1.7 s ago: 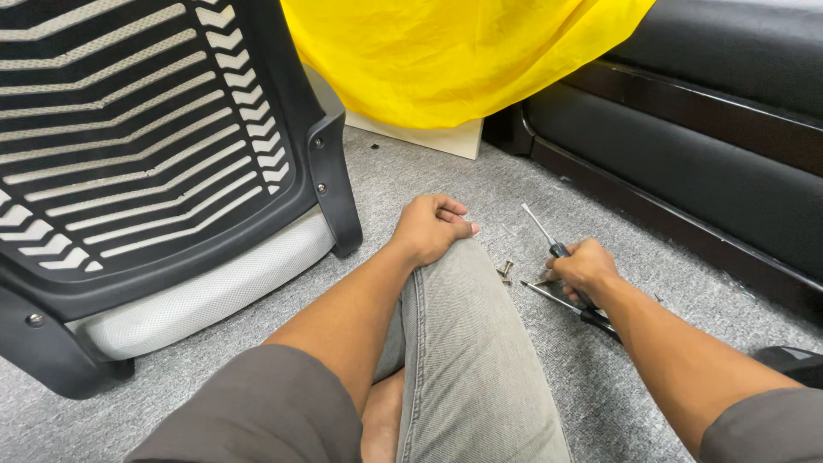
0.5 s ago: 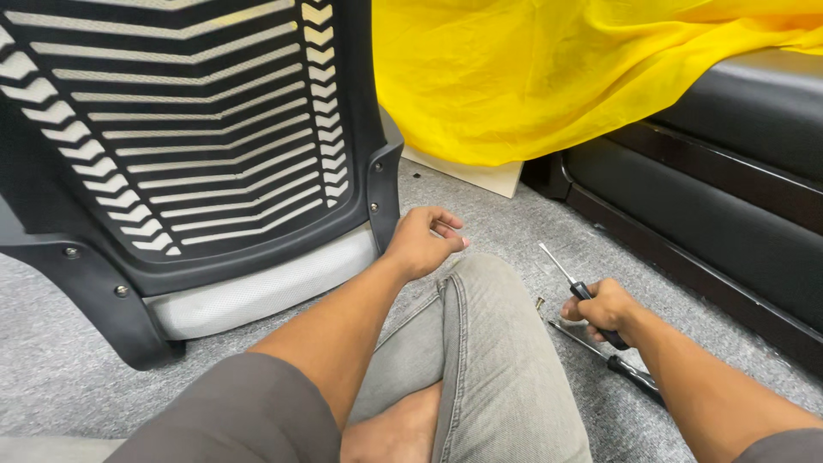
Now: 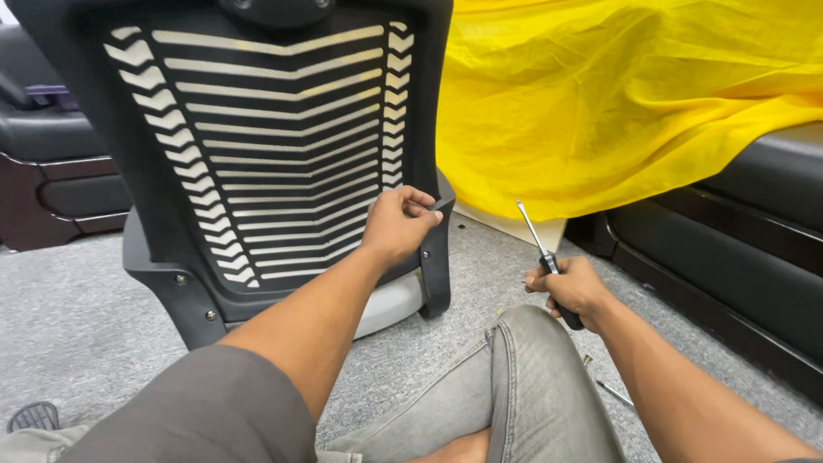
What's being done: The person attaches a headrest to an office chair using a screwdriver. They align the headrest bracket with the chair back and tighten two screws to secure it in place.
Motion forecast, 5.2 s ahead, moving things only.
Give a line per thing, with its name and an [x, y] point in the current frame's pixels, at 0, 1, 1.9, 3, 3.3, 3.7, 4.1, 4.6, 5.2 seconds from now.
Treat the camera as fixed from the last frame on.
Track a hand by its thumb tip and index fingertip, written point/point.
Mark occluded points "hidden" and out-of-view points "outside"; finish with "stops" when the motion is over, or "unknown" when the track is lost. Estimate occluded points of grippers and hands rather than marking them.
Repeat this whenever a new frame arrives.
black-handled flathead screwdriver: [548, 261] [413, 124] outside outside outside outside [311, 17] [290, 28] [288, 9]
small silver screw: [526, 283] [378, 150] [310, 30] [259, 10] [259, 8] [261, 8] [256, 7] [256, 7] outside
left hand: [438, 217]/[430, 206] [336, 100]/[334, 90] outside [247, 9]/outside [249, 9]/outside [254, 10]/outside [252, 9]/outside [253, 16]/outside [255, 14]/outside
right hand: [530, 283]/[532, 283] [380, 155]/[382, 154] [308, 35]/[309, 36] [253, 2]/[263, 17] outside outside/[275, 18] [298, 60]/[312, 67] [329, 78]/[342, 58] [320, 40]/outside

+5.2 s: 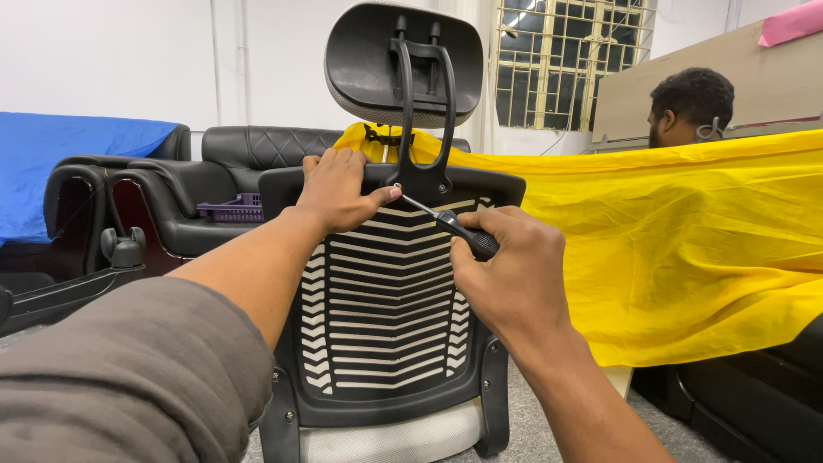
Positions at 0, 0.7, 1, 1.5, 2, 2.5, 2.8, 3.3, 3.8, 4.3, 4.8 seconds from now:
black-handled flathead screwdriver: [445, 220] [446, 202] [447, 202] [441, 194] [447, 196] [440, 197] [447, 187] [442, 199] stops
right hand: [460, 237]/[463, 215] [472, 221]/[469, 192] [473, 193]/[491, 204] [463, 190]/[490, 185] [472, 203]/[496, 182] [451, 201]/[480, 193] [468, 171]/[491, 187] [466, 221]/[465, 195] [433, 216]/[457, 198] [450, 196]/[463, 207] [448, 208]/[458, 193]

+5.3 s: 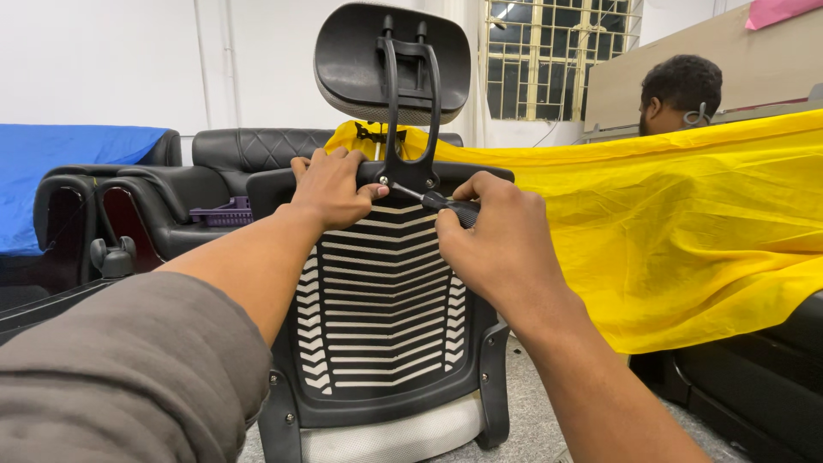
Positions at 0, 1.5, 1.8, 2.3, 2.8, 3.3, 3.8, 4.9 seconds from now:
black-handled flathead screwdriver: [435, 201] [407, 163] [402, 162] [403, 156] [405, 166] [397, 175] [389, 170] [428, 220]
right hand: [451, 209]/[460, 202] [387, 186]/[389, 188] [385, 192]/[389, 188] [390, 190]/[407, 188] [384, 190]/[393, 191] [382, 195]/[392, 184] [383, 190]/[401, 188] [450, 237]/[456, 219]

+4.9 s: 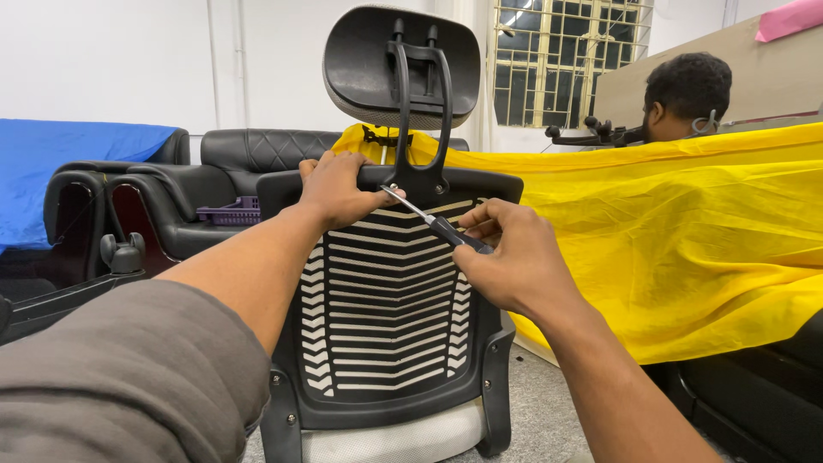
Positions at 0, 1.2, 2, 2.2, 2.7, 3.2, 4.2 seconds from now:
black-handled flathead screwdriver: [437, 225] [426, 180] [428, 178] [434, 186] [428, 189] [438, 181] [432, 176]
right hand: [459, 243]/[464, 225] [437, 163]/[441, 163] [443, 155]/[453, 147] [445, 159]/[467, 160] [428, 196]/[451, 154] [456, 170]/[472, 143] [436, 149]/[463, 117]

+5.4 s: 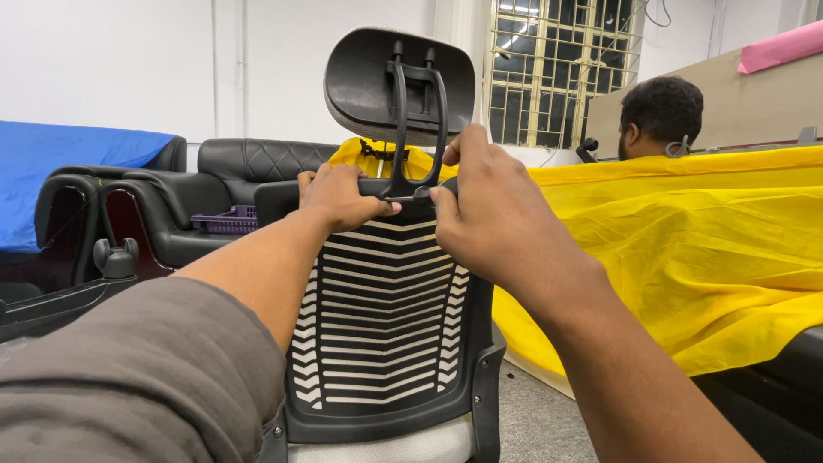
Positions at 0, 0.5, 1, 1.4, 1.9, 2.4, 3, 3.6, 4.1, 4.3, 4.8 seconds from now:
right hand: [428, 180]/[450, 148] [457, 169]/[481, 165] [449, 163]/[477, 153] [439, 179]/[463, 148] [429, 186]/[456, 176] [417, 174]/[441, 162] [424, 178]/[443, 161] [443, 167]/[465, 174] [413, 192]/[448, 169] [432, 186]/[453, 172] [441, 206]/[445, 183]

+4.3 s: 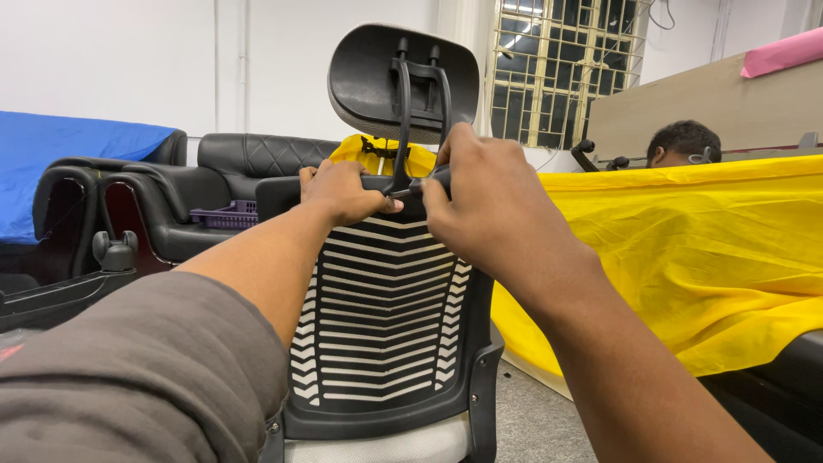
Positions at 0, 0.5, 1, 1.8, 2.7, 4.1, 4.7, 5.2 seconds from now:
black-handled flathead screwdriver: [418, 186] [426, 193] [420, 192] [411, 193] [416, 194] [415, 199] [411, 207] [415, 200]
right hand: [435, 183]/[456, 169] [443, 202]/[447, 180] [431, 167]/[447, 180] [418, 202]/[429, 177] [430, 181]/[455, 191] [413, 202]/[442, 204] [443, 226]/[407, 207] [422, 195]/[458, 211]

